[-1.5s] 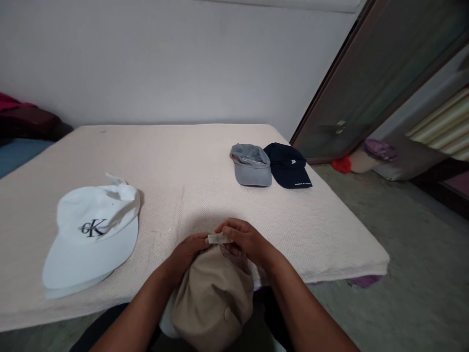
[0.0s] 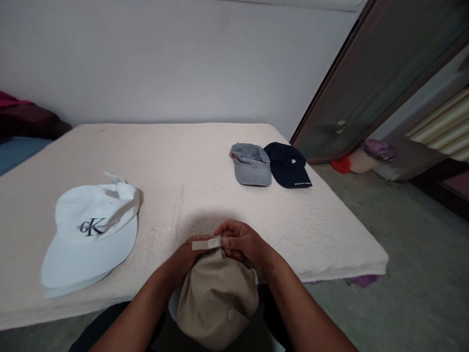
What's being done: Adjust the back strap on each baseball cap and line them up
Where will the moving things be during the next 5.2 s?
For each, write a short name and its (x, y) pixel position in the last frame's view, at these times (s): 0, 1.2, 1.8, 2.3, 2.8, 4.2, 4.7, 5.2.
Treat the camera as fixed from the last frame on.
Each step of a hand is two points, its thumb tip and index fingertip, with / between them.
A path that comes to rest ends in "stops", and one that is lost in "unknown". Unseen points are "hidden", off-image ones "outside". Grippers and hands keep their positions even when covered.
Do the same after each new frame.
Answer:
beige baseball cap: (216, 296) (219, 296) (220, 297) (219, 298) (219, 296) (189, 263) (189, 240) (165, 205)
left hand: (220, 244)/(227, 247) (220, 249)/(218, 248) (219, 243)/(223, 249) (219, 243)/(226, 247) (219, 254)/(227, 254) (153, 208)/(159, 209) (165, 224)/(167, 220) (139, 216)/(146, 210)
right hand: (221, 241)/(218, 235) (224, 240)/(225, 238) (224, 239)/(225, 238) (222, 241)/(222, 238) (226, 233)/(224, 240) (225, 239)/(219, 236) (225, 207)/(221, 209) (204, 218)/(201, 212)

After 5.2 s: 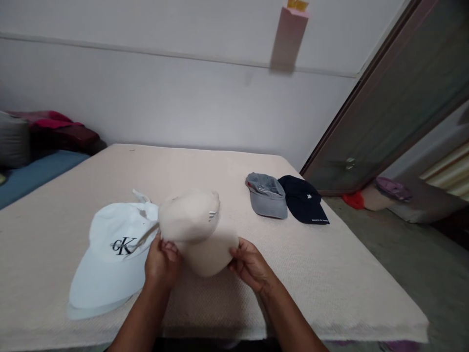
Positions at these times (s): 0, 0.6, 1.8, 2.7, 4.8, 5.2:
beige baseball cap: (196, 232) (228, 192) stops
white CK baseball cap: (117, 252) (117, 252) (126, 249) (145, 245) (214, 313) (219, 321)
left hand: (165, 238)/(173, 233) (180, 241)/(180, 241) (109, 247)/(110, 247) (109, 244)/(107, 244) (194, 252)/(202, 254) (206, 261)/(212, 265)
right hand: (230, 249)/(226, 242) (239, 204)/(242, 209) (208, 252)/(207, 250) (207, 258)/(207, 256) (248, 245)/(242, 247) (253, 239)/(246, 245)

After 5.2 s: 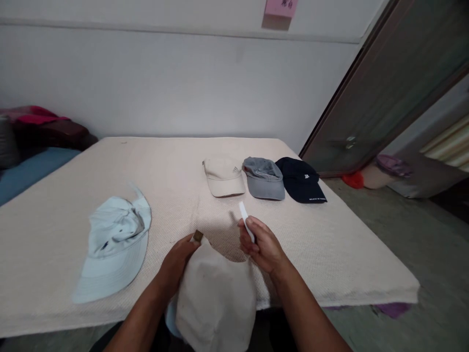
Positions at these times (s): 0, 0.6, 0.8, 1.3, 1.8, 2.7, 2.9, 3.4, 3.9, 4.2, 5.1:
white CK baseball cap: (215, 295) (220, 301) (220, 301) (223, 305) (223, 305) (224, 307) (225, 308) (225, 313) (226, 316) (228, 315) (234, 315)
left hand: (201, 242)/(208, 246) (212, 240)/(220, 248) (213, 239)/(221, 247) (222, 246)/(225, 253) (218, 244)/(222, 251) (222, 246)/(226, 254) (224, 250)/(227, 256) (224, 254)/(223, 264) (227, 260)/(224, 273) (228, 257)/(234, 264) (234, 262)/(239, 267)
right hand: (247, 219)/(241, 225) (229, 244)/(229, 255) (230, 245)/(231, 255) (230, 246)/(231, 254) (233, 239)/(236, 243) (231, 250)/(232, 253) (230, 248)/(232, 254) (233, 256)/(234, 259) (234, 264)/(234, 265) (231, 256)/(226, 253) (232, 257)/(225, 250)

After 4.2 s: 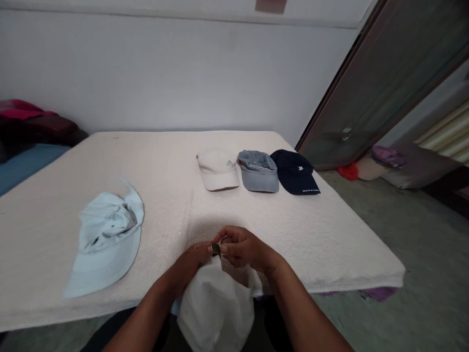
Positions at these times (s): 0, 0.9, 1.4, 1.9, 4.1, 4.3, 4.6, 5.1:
white CK baseball cap: (217, 304) (222, 303) (221, 301) (223, 303) (315, 225) stops
left hand: (218, 248)/(224, 256) (223, 253)/(228, 258) (217, 252)/(219, 256) (222, 254)/(225, 254) (227, 225)/(232, 222) (219, 225)/(223, 222) (182, 221)/(183, 219) (85, 238)/(70, 236)
right hand: (220, 247)/(217, 245) (221, 248)/(215, 242) (221, 245)/(219, 243) (219, 248)/(216, 244) (355, 224)/(347, 219) unknown

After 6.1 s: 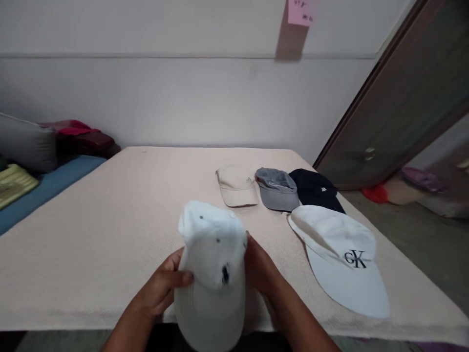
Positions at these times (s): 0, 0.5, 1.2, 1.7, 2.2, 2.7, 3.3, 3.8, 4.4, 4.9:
pale blue polo baseball cap: (212, 271) (235, 285) (247, 297) (250, 310) (255, 320) (249, 323) (249, 322) (248, 325) (247, 328) (248, 330)
left hand: (194, 276)/(204, 250) (205, 255)/(208, 239) (222, 259)/(226, 249) (230, 253)/(230, 259) (231, 257)/(231, 261) (235, 260)/(234, 264) (233, 258)/(233, 264) (235, 260)/(233, 266) (238, 264)/(234, 273) (241, 268)/(238, 274)
right hand: (244, 233)/(229, 237) (264, 255)/(255, 245) (289, 263)/(268, 246) (282, 261)/(270, 249) (287, 246)/(271, 233) (252, 266)/(251, 267) (251, 255)/(254, 264) (246, 265)/(249, 271) (246, 266)/(249, 273) (248, 268)/(252, 271)

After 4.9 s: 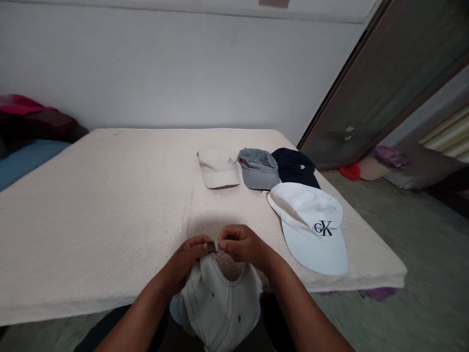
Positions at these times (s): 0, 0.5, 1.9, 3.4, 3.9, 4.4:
pale blue polo baseball cap: (216, 300) (218, 302) (220, 302) (243, 234) stops
left hand: (213, 245)/(211, 251) (216, 252)/(220, 250) (218, 250)/(222, 249) (218, 212)/(218, 206) (220, 214)/(214, 206) (206, 231)/(194, 220)
right hand: (219, 245)/(225, 247) (220, 251)/(213, 243) (215, 250)/(214, 245) (266, 195)/(259, 192) (263, 213)/(257, 208) unknown

